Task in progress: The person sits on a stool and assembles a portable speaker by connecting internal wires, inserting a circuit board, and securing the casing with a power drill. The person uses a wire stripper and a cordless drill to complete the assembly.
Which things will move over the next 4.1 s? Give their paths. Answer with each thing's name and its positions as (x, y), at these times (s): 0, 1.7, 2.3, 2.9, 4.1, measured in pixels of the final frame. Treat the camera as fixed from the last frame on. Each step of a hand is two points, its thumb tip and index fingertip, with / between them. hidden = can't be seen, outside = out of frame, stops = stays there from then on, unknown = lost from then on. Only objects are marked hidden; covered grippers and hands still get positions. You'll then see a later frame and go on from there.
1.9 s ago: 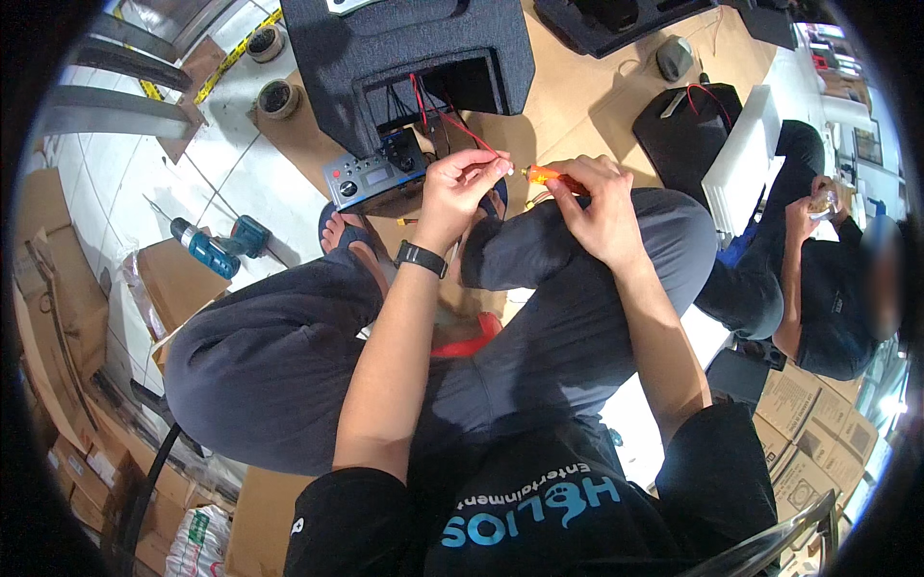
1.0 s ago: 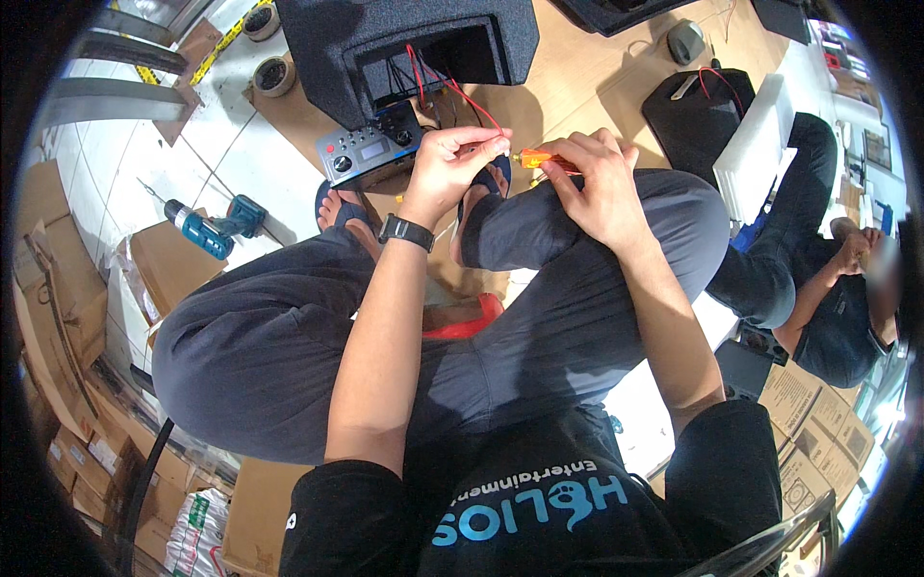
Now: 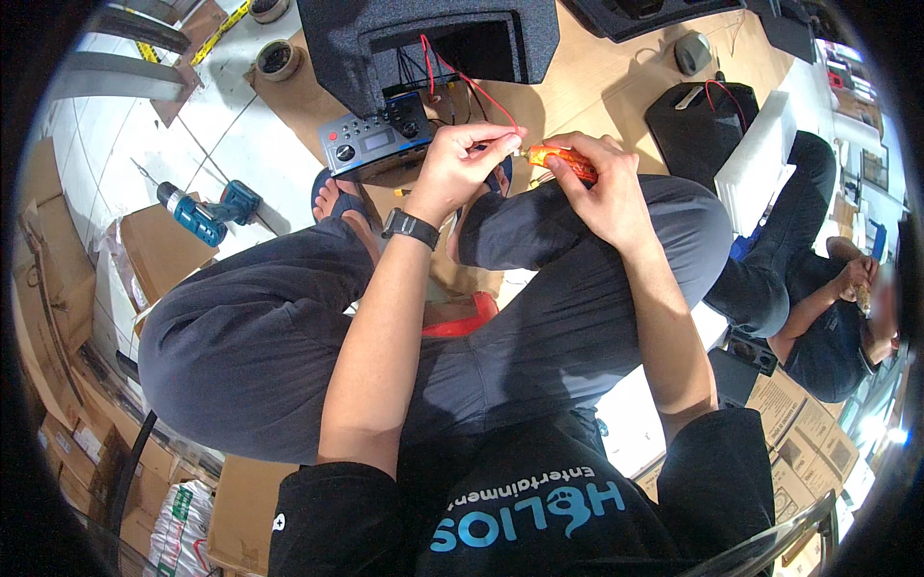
orange glue tube: (560, 160) (573, 166) (563, 160) (562, 158) (524, 124)
right hand: (552, 167)/(548, 149) (566, 171)/(562, 154) (551, 166)/(550, 147) (550, 165)/(549, 146) (522, 120)/(529, 123)

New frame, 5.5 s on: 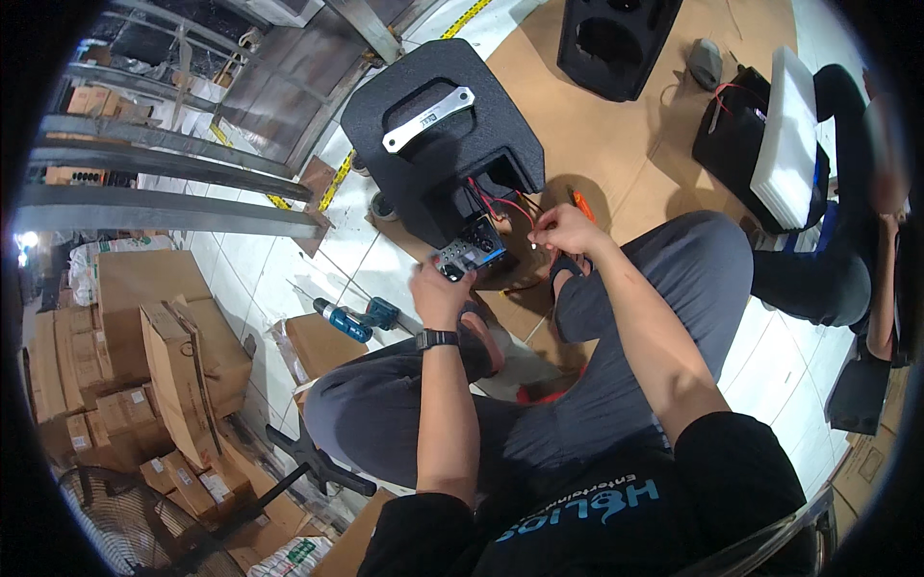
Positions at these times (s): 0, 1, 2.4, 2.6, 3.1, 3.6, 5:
black and blue control panel with circuit board: (471, 252) (487, 278) (465, 285) (467, 285) (465, 288) (462, 283) (459, 282)
red wire with white connector: (510, 205) (495, 207) (486, 220) (481, 222) stops
left hand: (479, 274)/(447, 261) (475, 304)/(454, 260) (454, 308)/(416, 270) stops
right hand: (530, 239)/(536, 238) (501, 242)/(509, 241) (508, 255)/(515, 252) (507, 254)/(508, 249) (509, 257)/(503, 255) (501, 255)/(507, 255) (524, 260)/(513, 255)

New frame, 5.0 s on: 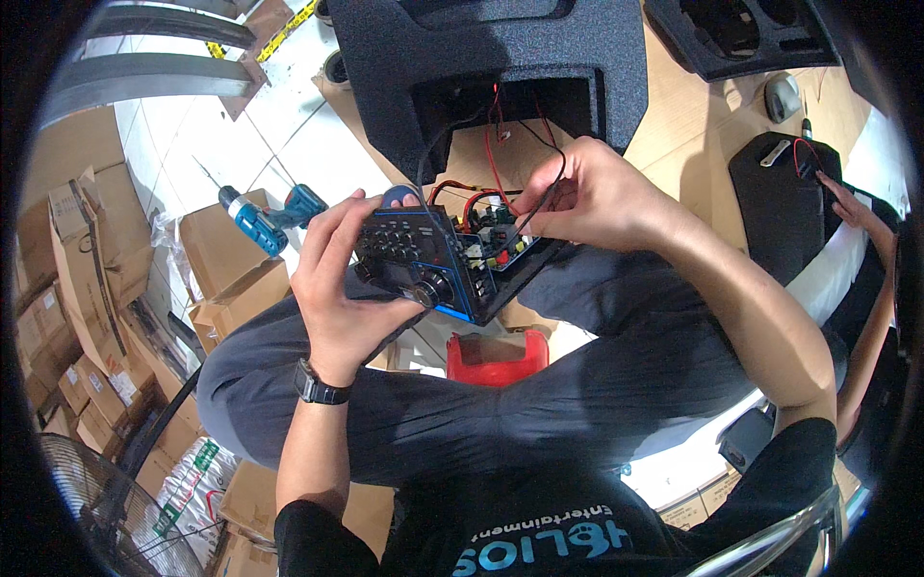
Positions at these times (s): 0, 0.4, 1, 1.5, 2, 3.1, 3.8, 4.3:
black and blue control panel with circuit board: (440, 257) (441, 262) (455, 263) (437, 252) (420, 247) (457, 165) (450, 176) (450, 176)
red wire with white connector: (492, 162) (496, 161) (475, 153) (475, 153) (475, 153) hidden hidden hidden
red and black wire with white connector: (501, 113) (501, 113) (501, 113) (501, 113) (501, 108) (577, 158) (585, 181) (597, 149)
left hand: (418, 280)/(377, 199) (422, 278)/(381, 201) (416, 289)/(387, 207) (405, 285)/(385, 210) (396, 281)/(372, 214) (447, 197)/(420, 145) (540, 202)/(528, 191) (550, 204)/(556, 201)
right hand: (535, 230)/(522, 217) (529, 232)/(541, 214) (592, 243)/(587, 227) (530, 168)/(535, 147) (487, 152)/(493, 131) (538, 182)/(535, 170) (535, 189)/(535, 180) (593, 169)/(612, 162)

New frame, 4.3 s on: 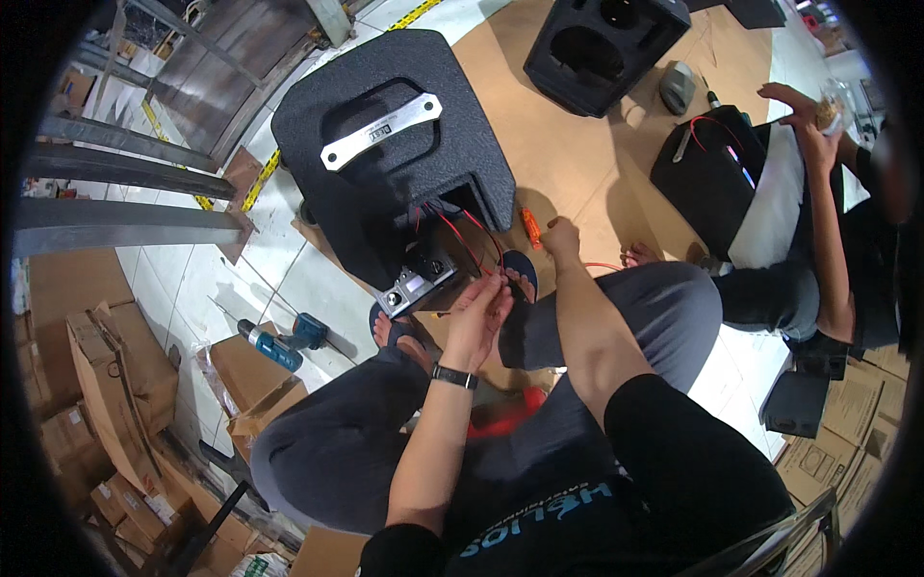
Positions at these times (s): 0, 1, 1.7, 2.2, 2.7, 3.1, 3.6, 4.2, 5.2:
orange glue tube: (530, 226) (565, 261) (533, 279) (531, 279) (531, 278) (530, 278) (531, 277) (530, 279) (545, 261)
red and black wire with white connector: (461, 239) (436, 254) (420, 288) (422, 292) (418, 291) (415, 296) (417, 294) (426, 291) (426, 295)
left hand: (491, 280)/(497, 275) (494, 273)/(500, 266) (478, 266)/(493, 264) (482, 266)/(496, 261) (481, 264)/(496, 259) (482, 264)/(496, 261) (482, 264)/(496, 262) (476, 264)/(489, 264) (456, 263)/(470, 265)
right hand: (534, 237)/(550, 224) (573, 266)/(570, 255) (527, 281)/(529, 273) (527, 280)/(527, 271) (528, 279)/(529, 268) (528, 278)/(528, 268) (529, 276)/(530, 266) (524, 277)/(527, 269) (543, 257)/(549, 247)

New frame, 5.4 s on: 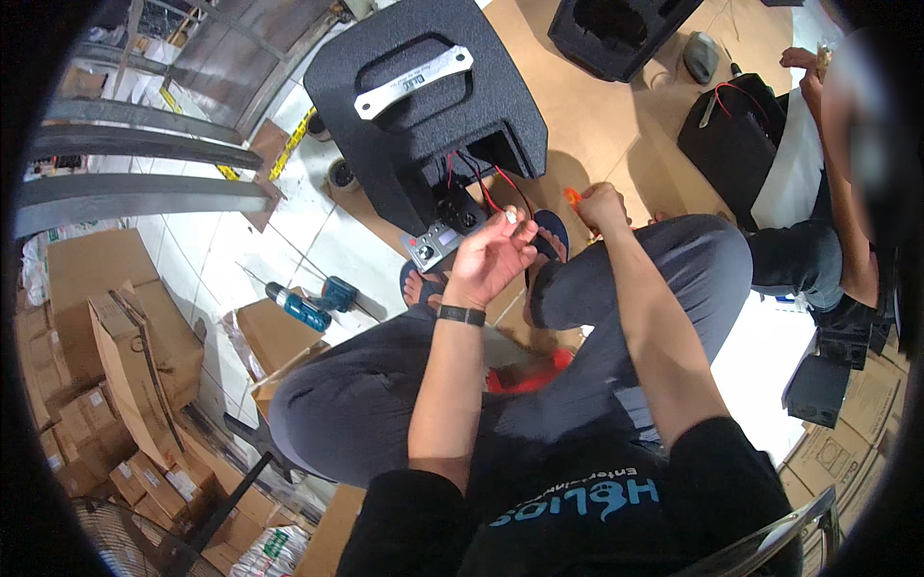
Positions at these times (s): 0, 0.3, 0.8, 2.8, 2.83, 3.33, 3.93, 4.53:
orange glue tube: (576, 201) (572, 201) (551, 195) stops
black and blue control panel with circuit board: (445, 235) (445, 235) (445, 235) (448, 281) (449, 280) (447, 272) (438, 269) (436, 266)
red and black wire with white connector: (485, 192) (487, 200) (486, 194) (475, 205) (476, 202) (468, 184) (453, 179) (460, 181)
left hand: (496, 215)/(510, 215) (512, 229)/(523, 222) (518, 232)/(517, 229) (416, 316)/(393, 255) (417, 316)/(391, 253) (434, 308)/(395, 256) (437, 300)/(400, 255) (435, 306)/(390, 252)
right hand: (576, 201)/(586, 202) (572, 193)/(576, 192) (536, 211)/(539, 207) (458, 239)/(454, 238) (457, 238)/(454, 238) (474, 243)/(451, 220) (466, 247)/(455, 234) (459, 245)/(467, 236)

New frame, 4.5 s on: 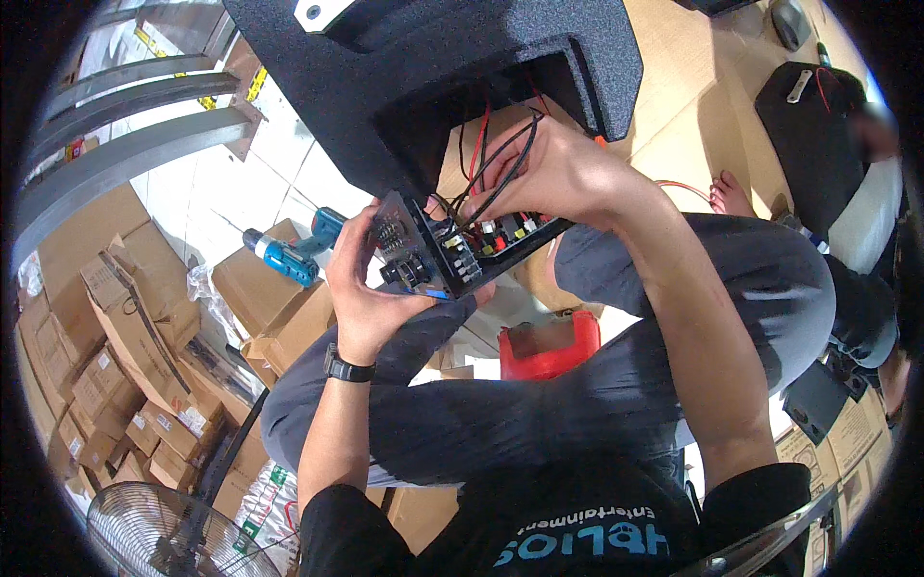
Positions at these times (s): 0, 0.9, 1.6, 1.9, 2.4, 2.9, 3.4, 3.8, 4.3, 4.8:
black and blue control panel with circuit board: (437, 250) (436, 247) (437, 246) (436, 243) (437, 241) (439, 244) (448, 243) (459, 241) (450, 251) (494, 243)
thin black cable: (528, 141) (528, 141) (528, 141) (528, 141) (528, 141) (528, 141) (528, 141) (602, 174) (568, 188) (554, 206)
left hand: (438, 284)/(378, 209) (427, 282)/(377, 210) (431, 280)/(374, 203) (434, 276)/(379, 208) (435, 277)/(385, 209) (437, 279)/(383, 206) (434, 282)/(386, 208) (437, 281)/(382, 209) (426, 284)/(373, 233) (456, 273)/(442, 233)
right hand: (474, 221)/(487, 202) (478, 216)/(496, 196) (482, 219)/(501, 200) (484, 219)/(502, 198) (495, 224)/(514, 209) (493, 222)/(517, 215) (504, 195)/(509, 186) (622, 201)/(614, 184) (553, 182)/(545, 137) (535, 180)/(536, 171)

